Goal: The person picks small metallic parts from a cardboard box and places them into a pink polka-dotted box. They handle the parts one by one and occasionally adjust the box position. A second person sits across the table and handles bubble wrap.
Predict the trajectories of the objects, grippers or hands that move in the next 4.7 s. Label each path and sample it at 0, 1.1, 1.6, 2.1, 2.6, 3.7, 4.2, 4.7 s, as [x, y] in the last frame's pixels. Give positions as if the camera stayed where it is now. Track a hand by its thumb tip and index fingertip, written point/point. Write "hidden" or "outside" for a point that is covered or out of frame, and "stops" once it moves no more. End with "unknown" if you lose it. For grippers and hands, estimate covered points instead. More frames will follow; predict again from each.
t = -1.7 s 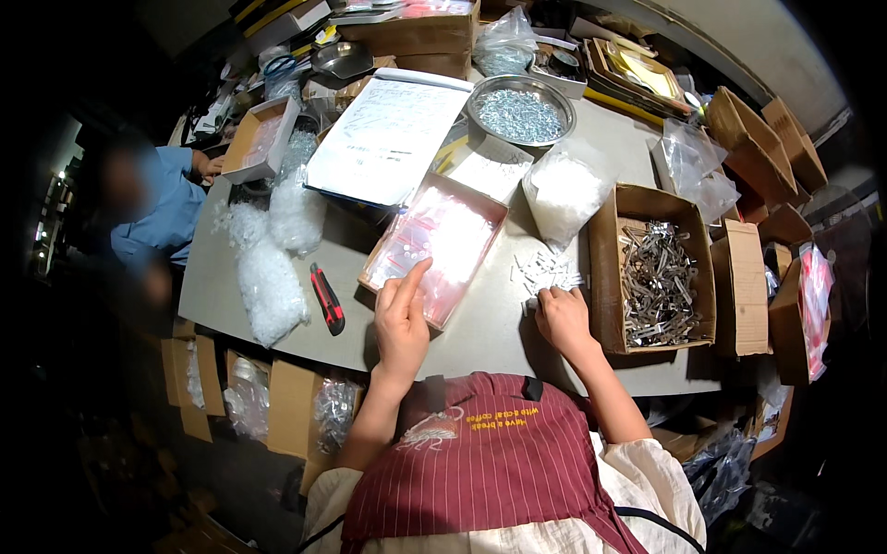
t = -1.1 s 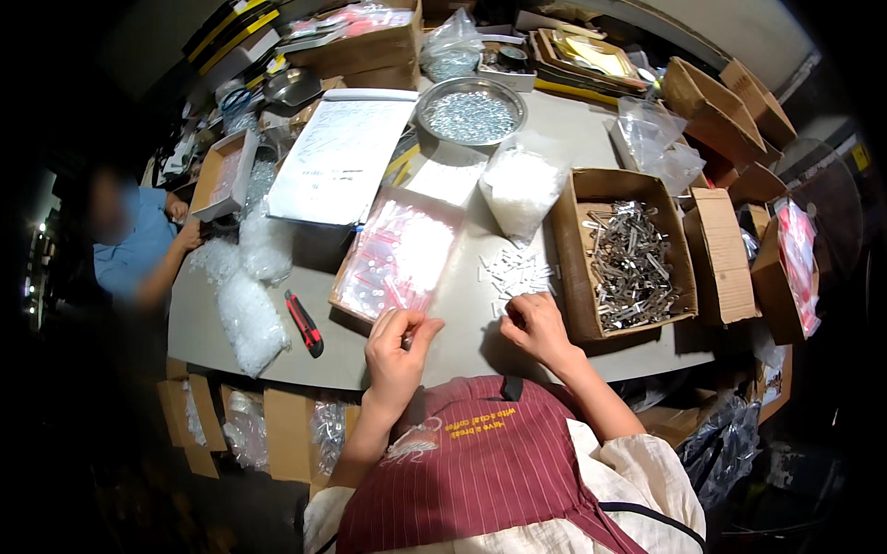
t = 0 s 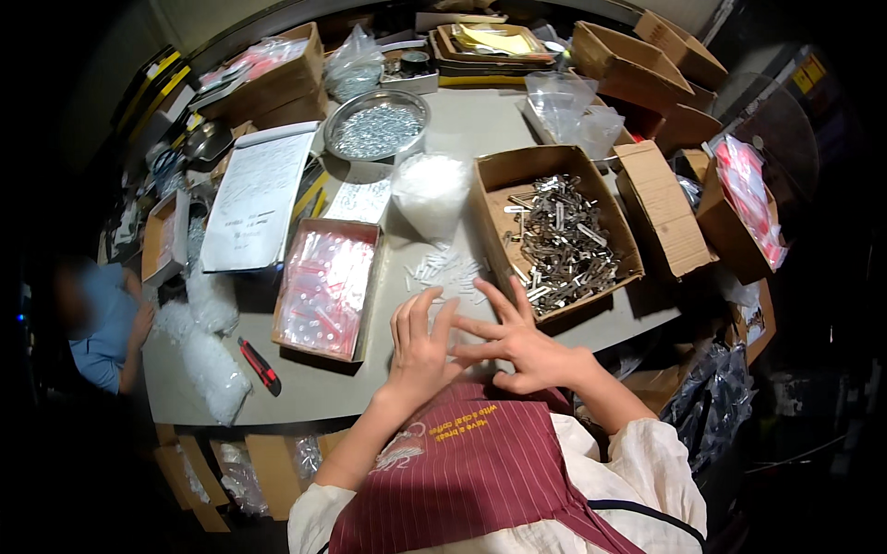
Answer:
small clear zip bag: [452, 341] [435, 348] [435, 348] [435, 347] [437, 344] [443, 341] [438, 350] [431, 323]
slim metal bracket: hidden hidden hidden hidden [563, 232] [443, 322] [439, 342] [431, 320]
left hand: [460, 341]/[454, 315] [449, 342]/[440, 324] [449, 340]/[440, 325] [448, 342]/[439, 327] [450, 342]/[441, 326] [470, 341]/[451, 331] [467, 347]/[444, 334] [438, 331]/[438, 308]
right hand: [491, 376]/[462, 357] [555, 235]/[564, 234] [560, 248]/[562, 242] [570, 240]/[572, 236] [559, 241]/[562, 235] [477, 322]/[465, 308] [447, 338]/[447, 327] [464, 328]/[440, 318]

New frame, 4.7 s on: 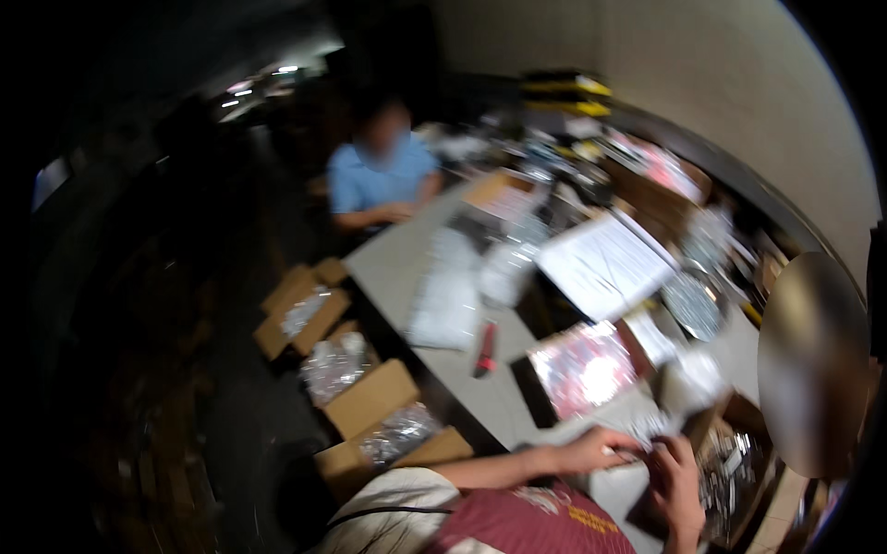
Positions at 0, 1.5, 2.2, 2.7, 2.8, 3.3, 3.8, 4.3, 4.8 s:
small clear zip bag: [633, 454] [501, 415] hidden hidden hidden hidden hidden hidden hidden
small clear zip bag: hidden hidden [606, 381] [597, 416] [603, 420] [573, 430] [580, 449] [600, 457] [609, 463]
slim metal bracket: [636, 453] [502, 413] hidden hidden hidden hidden hidden hidden hidden
few white plastic wall plugs: hidden hidden hidden hidden hidden [628, 445] [624, 417] [609, 456] hidden
left hand: [628, 462]/[641, 450] [484, 400]/[488, 407] [378, 401]/[378, 394] [562, 417]/[563, 393] [581, 428]/[585, 409] [568, 434]/[584, 427] [587, 452]/[583, 450] [595, 463]/[596, 450] [603, 466]/[624, 447]
right hand: [650, 475]/[649, 457] [526, 421]/[533, 417] [610, 370]/[611, 366] [628, 407]/[620, 404] [635, 420]/[628, 417] [617, 453]/[627, 455] [620, 424]/[629, 423] [618, 461]/[623, 451] [611, 498]/[605, 469]

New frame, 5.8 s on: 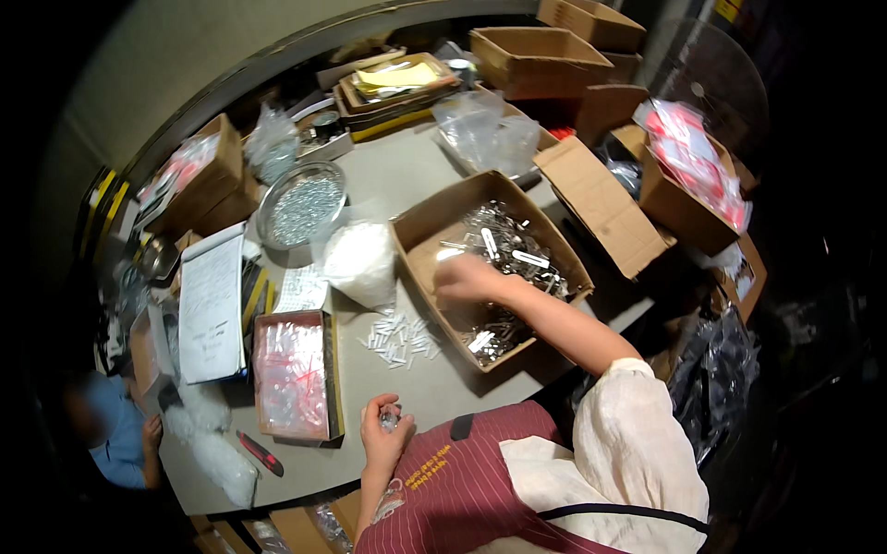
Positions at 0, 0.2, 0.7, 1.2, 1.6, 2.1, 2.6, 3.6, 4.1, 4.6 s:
small clear zip bag: [389, 418] [394, 415] [384, 418] [384, 417] [389, 409] [385, 407] [392, 383] [381, 358] [371, 385] [381, 405]
slim metal bracket: hidden hidden hidden hidden hidden [440, 271] [388, 363] [385, 358] [373, 390] [385, 411]
left hand: [410, 417]/[395, 399] [413, 416]/[402, 400] [402, 413]/[389, 402] [402, 416]/[390, 402] [402, 411]/[391, 398] [399, 404]/[387, 392] [411, 380]/[396, 366] [399, 409]/[379, 375] [354, 378]/[350, 367] [361, 388]/[360, 387]
right hand: [444, 290]/[444, 283] [454, 299]/[451, 295] [458, 303]/[439, 293] [461, 282]/[447, 277] [444, 279]/[440, 275] [437, 277]/[439, 270] [400, 394]/[400, 380] [402, 349]/[401, 348] [372, 363]/[369, 355] [370, 386]/[372, 375]

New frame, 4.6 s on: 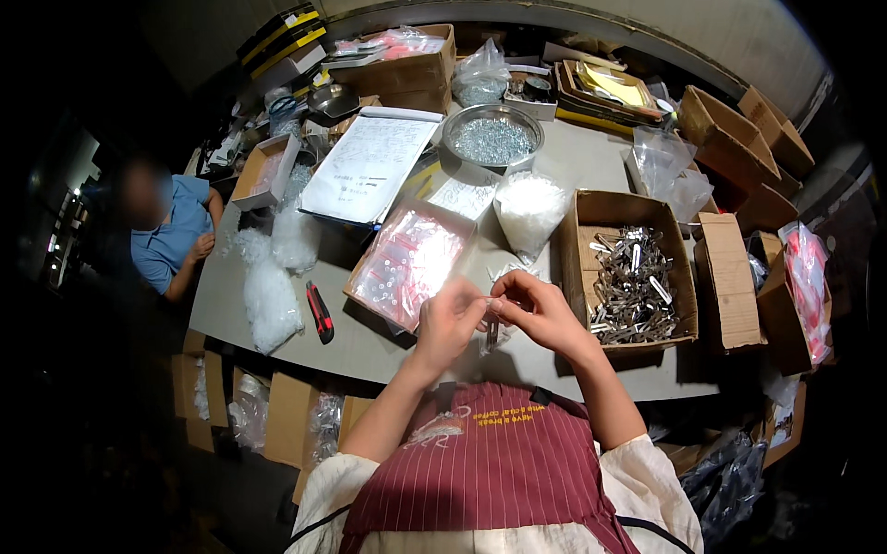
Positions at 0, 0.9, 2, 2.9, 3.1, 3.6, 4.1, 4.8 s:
small clear zip bag: [492, 327] [453, 327] hidden hidden hidden hidden hidden hidden
small clear zip bag: hidden hidden [436, 331] [443, 356] [460, 357] [472, 347] [481, 341] [472, 342]
slim metal bracket: [492, 334] [454, 337] hidden hidden hidden hidden hidden hidden
few white plastic wall plugs: hidden hidden hidden [523, 301] [523, 301] [519, 329] [475, 331] hidden
left hand: [485, 302]/[482, 301] [436, 294]/[444, 293] [414, 328]/[413, 311] [446, 347]/[435, 350] [465, 349]/[459, 344] [477, 350]/[471, 336] [477, 349]/[478, 332] [476, 345]/[479, 325]
right hand: [496, 303]/[499, 297] [481, 282]/[480, 299] [449, 327]/[444, 299] [524, 333]/[533, 300] [528, 332]/[532, 306] [530, 341]/[536, 331] [502, 345]/[491, 329] [558, 315]/[540, 288]

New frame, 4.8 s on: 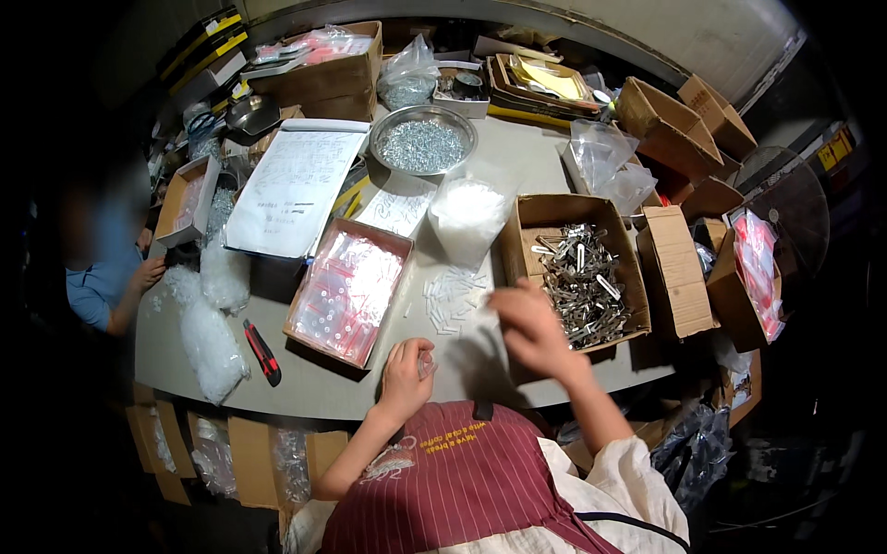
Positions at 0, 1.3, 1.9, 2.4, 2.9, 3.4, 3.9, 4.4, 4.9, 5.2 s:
small clear zip bag: [424, 366] [414, 368] [408, 369] [434, 327] [408, 340] [369, 370] [385, 377] [379, 349] [384, 354] [391, 351]
slim metal bracket: hidden [539, 244] [541, 231] [502, 262] [441, 317] [402, 344] [414, 334] [408, 324] [391, 340] [394, 344]
left hand: [429, 367]/[429, 347] [421, 369]/[420, 356] [418, 370]/[414, 355] [455, 334]/[444, 309] [426, 341]/[417, 320] [363, 338]/[365, 325] [381, 337]/[389, 321] [398, 340]/[385, 322] [409, 349]/[397, 325] [416, 360]/[404, 322]
right hand: [510, 330]/[489, 306] [545, 244]/[537, 235] [551, 217]/[550, 220] [522, 245]/[514, 248] [466, 308]/[458, 310] [432, 334]/[419, 333] [442, 323]/[431, 323] [437, 313]/[427, 321] [407, 342]/[396, 332] [401, 350]/[392, 340]

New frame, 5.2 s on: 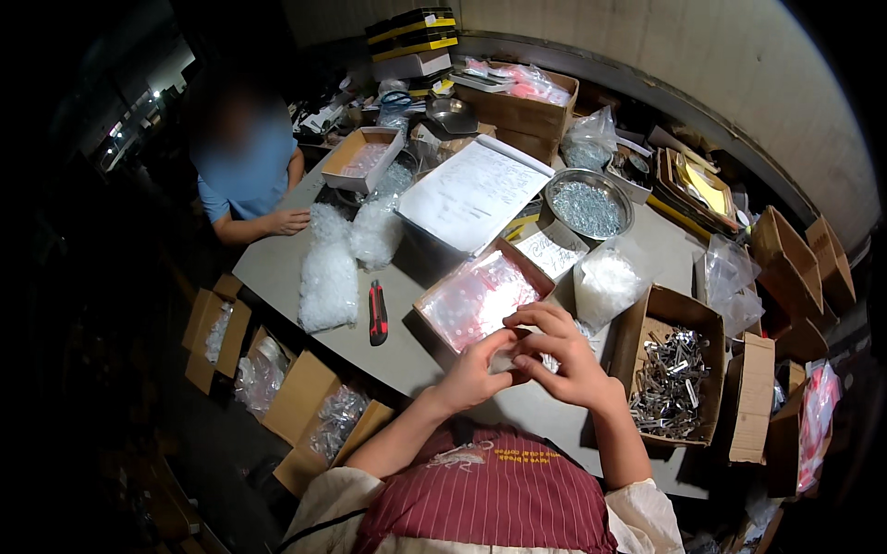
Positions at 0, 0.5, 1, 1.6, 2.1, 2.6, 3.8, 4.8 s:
small clear zip bag: [510, 359] [515, 341] [500, 363] [467, 359] [350, 383] hidden hidden hidden
small clear zip bag: hidden hidden hidden hidden hidden [487, 301] [449, 339] [448, 374]
slim metal bracket: [516, 355] [520, 346] [499, 376] [462, 371] [351, 385] hidden hidden hidden
left hand: [524, 377]/[528, 342] [501, 353]/[508, 322] [494, 335]/[493, 339] [453, 324]/[455, 330] [334, 353]/[338, 355] [336, 397]/[334, 393] [433, 332]/[436, 321] [436, 341]/[434, 347]
right hand: [522, 360]/[519, 349] [533, 333]/[531, 329] [516, 341]/[521, 331] [498, 337]/[495, 342] [497, 322]/[496, 327] [475, 303]/[489, 300] [468, 336]/[467, 317] [454, 366]/[454, 373]

